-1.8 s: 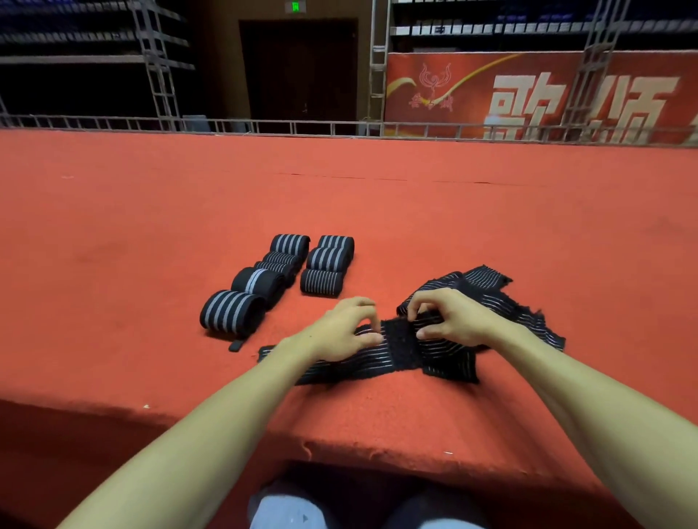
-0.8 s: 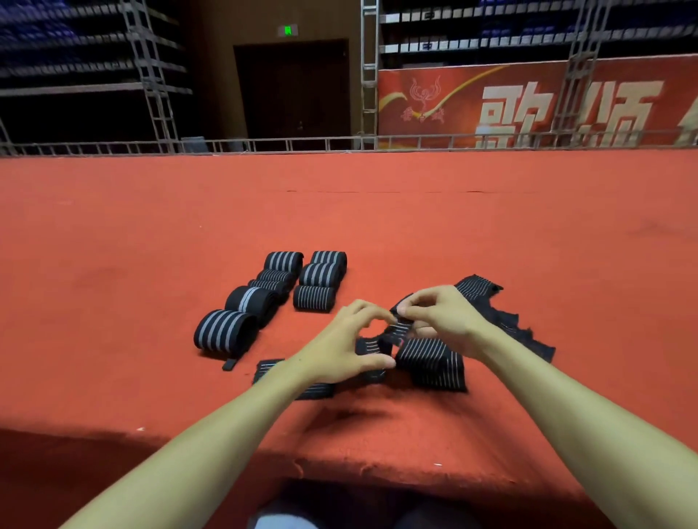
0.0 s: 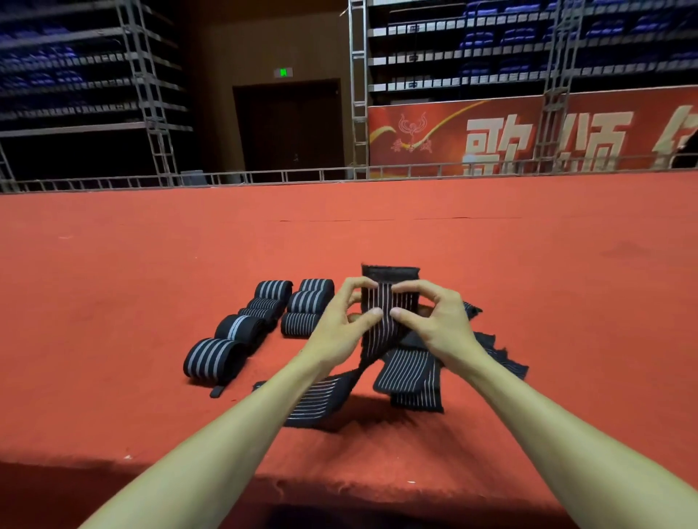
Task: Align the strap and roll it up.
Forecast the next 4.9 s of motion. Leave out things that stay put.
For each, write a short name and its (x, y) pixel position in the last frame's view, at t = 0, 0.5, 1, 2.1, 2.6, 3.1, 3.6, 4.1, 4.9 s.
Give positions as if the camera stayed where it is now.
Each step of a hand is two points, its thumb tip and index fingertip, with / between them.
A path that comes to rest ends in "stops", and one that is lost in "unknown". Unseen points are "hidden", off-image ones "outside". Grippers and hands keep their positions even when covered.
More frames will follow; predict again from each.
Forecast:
black elastic strap with thin white stripes: (373, 347) (452, 315) (523, 342) (508, 376) (533, 369) (529, 374) (526, 376) (524, 377) (506, 360)
black elastic strap with thin white stripes: (438, 334) (438, 334) (438, 334) (438, 334) (443, 326) (454, 325) (459, 322) (479, 327) (445, 311)
left hand: (378, 311)/(378, 292) (424, 358)/(453, 305) (501, 372)/(511, 329) (474, 348)/(478, 336) (468, 355)/(493, 345) (503, 360)/(509, 340) (497, 355)/(502, 340) (463, 323)/(464, 313) (417, 288)/(421, 286)
right hand: (391, 313)/(389, 297) (477, 233)/(485, 200) (543, 247)/(546, 220) (535, 324)/(536, 301) (601, 308)/(599, 280) (616, 337)/(600, 309) (606, 340)/(588, 312) (577, 329)/(563, 302) (452, 291)/(468, 256)

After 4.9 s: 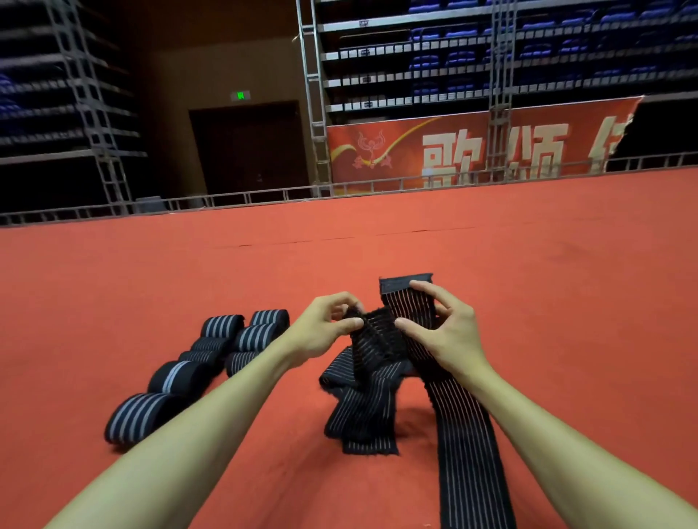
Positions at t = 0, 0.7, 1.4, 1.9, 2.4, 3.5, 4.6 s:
black elastic strap with thin white stripes: (453, 393) (428, 389) (437, 383) (448, 381) (481, 345) (456, 306) (463, 304)
black elastic strap with thin white stripes: (369, 360) (349, 368) (371, 368) (388, 370) (377, 341) (382, 313) (389, 313)
left hand: (360, 320)/(363, 318) (336, 343)/(334, 341) (393, 332)/(393, 329) (410, 336)/(412, 333) (390, 276)/(391, 274) (379, 223)/(382, 223) (391, 243)/(394, 237)
right hand: (395, 322)/(407, 284) (393, 322)/(397, 286) (403, 312)/(410, 268) (440, 302)/(449, 266) (474, 258)/(477, 225) (426, 231)/(442, 190) (435, 237)/(444, 189)

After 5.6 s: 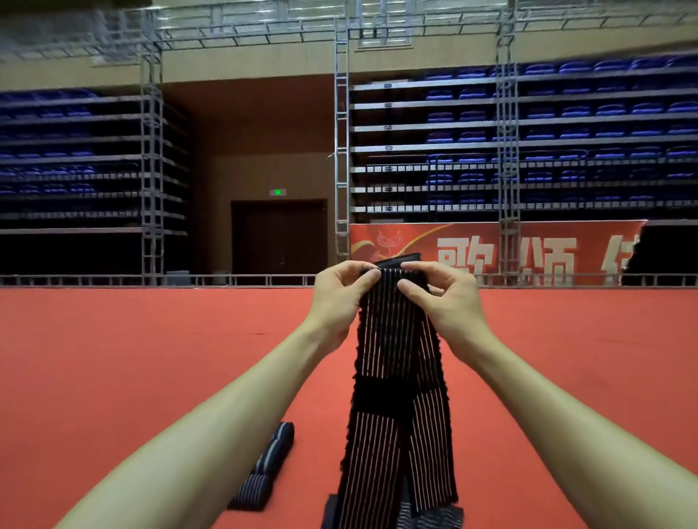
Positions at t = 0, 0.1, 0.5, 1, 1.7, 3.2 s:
black elastic strap with thin white stripes: (429, 387) (416, 404) (419, 410) (401, 420) (408, 413) (390, 411)
black elastic strap with thin white stripes: (382, 398) (374, 409) (385, 406) (380, 420) (386, 411) (379, 407)
left hand: (376, 274)/(381, 273) (376, 282)/(379, 280) (382, 296)/(382, 293) (377, 298)/(378, 295) (372, 303)/(370, 295) (392, 361)/(352, 296)
right hand: (399, 284)/(400, 267) (401, 291)/(401, 283) (408, 294)/(404, 294) (407, 297)/(405, 296) (405, 300)/(405, 292) (386, 308)/(393, 281)

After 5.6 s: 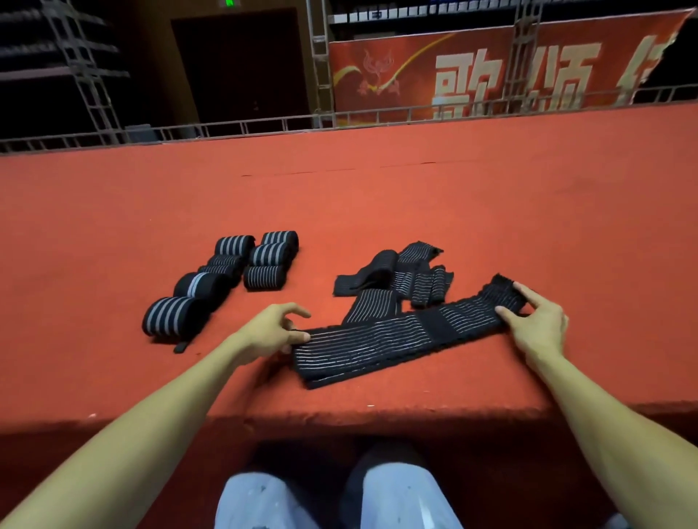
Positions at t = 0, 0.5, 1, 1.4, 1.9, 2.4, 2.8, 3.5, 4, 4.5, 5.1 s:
black elastic strap with thin white stripes: (420, 334) (420, 335) (423, 335) (426, 325) (415, 308) (375, 287) (332, 328) (337, 346) (337, 326) (340, 311) (340, 297)
black elastic strap with thin white stripes: (414, 329) (415, 332) (418, 332) (422, 322) (411, 305) (372, 285) (332, 328) (337, 346) (337, 326) (340, 311) (340, 297)
right hand: (495, 309)/(511, 283) (498, 309)/(512, 285) (501, 306)/(511, 278) (498, 277)/(505, 240) (487, 247)/(491, 210) (418, 208)/(419, 169) (339, 261)/(330, 226) (338, 286)/(331, 265) (335, 270)/(331, 243) (338, 232)/(335, 230) (335, 223)/(336, 223)

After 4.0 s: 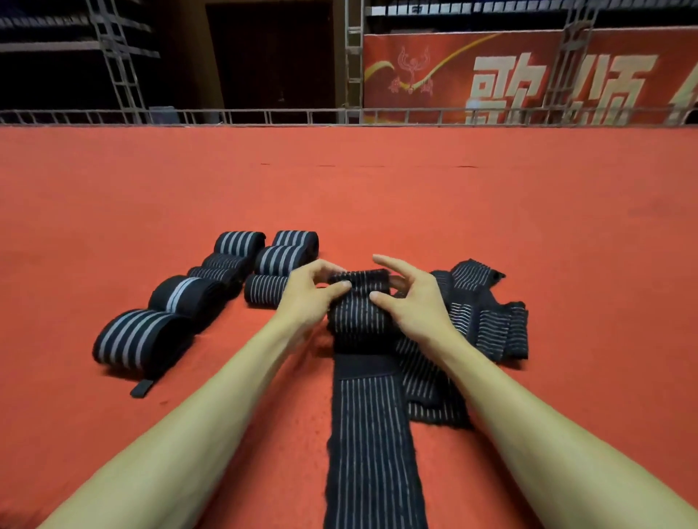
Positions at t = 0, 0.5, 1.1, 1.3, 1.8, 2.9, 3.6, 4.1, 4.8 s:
black elastic strap with thin white stripes: (366, 376) (372, 354) (375, 336) (377, 333) (370, 321) (381, 301) (383, 293) (379, 287) (377, 282)
black elastic strap with thin white stripes: (366, 376) (372, 354) (375, 336) (377, 333) (370, 321) (381, 301) (383, 293) (379, 287) (377, 282)
left hand: (347, 285)/(348, 276) (361, 250)/(361, 242) (367, 237)/(369, 231) (367, 224)/(369, 229) (367, 226)/(367, 216) (371, 221)/(373, 214) (370, 221)/(374, 220) (373, 234)/(373, 217) (371, 221)/(375, 208)
right hand: (370, 296)/(368, 258) (377, 241)/(374, 239) (375, 230)/(378, 230) (376, 235)/(377, 230) (379, 222)/(379, 217) (384, 229)/(389, 208) (383, 227)/(389, 206) (386, 213)/(385, 215) (374, 222)/(378, 214)

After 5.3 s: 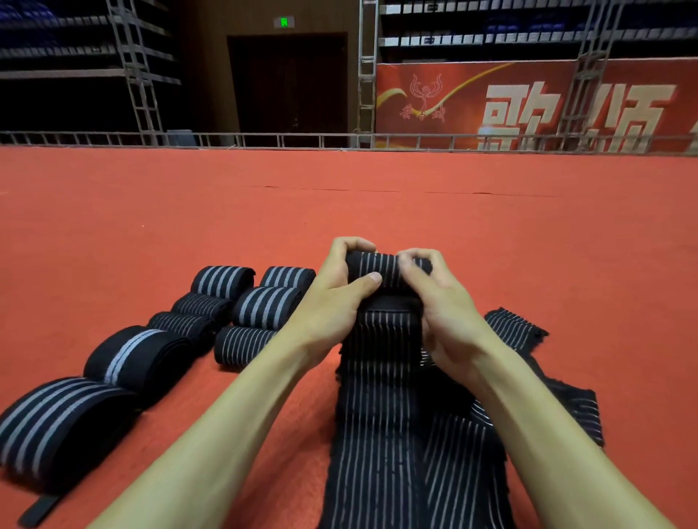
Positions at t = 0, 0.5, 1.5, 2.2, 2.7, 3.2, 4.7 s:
black elastic strap with thin white stripes: (384, 349) (389, 340) (383, 323) (390, 302) (394, 300) (398, 290) (303, 375)
black elastic strap with thin white stripes: (384, 349) (389, 340) (383, 323) (390, 302) (394, 300) (398, 290) (303, 375)
left hand: (380, 272)/(380, 248) (380, 252)/(382, 251) (383, 257)/(382, 245) (380, 242)/(387, 250) (389, 285)/(393, 251) (382, 267)/(386, 241) (284, 386)/(291, 346)
right hand: (396, 252)/(392, 256) (393, 268)/(402, 252) (393, 262)/(398, 249) (400, 270)/(403, 241) (401, 248)/(402, 244) (404, 246)/(406, 240) (314, 383)/(323, 352)

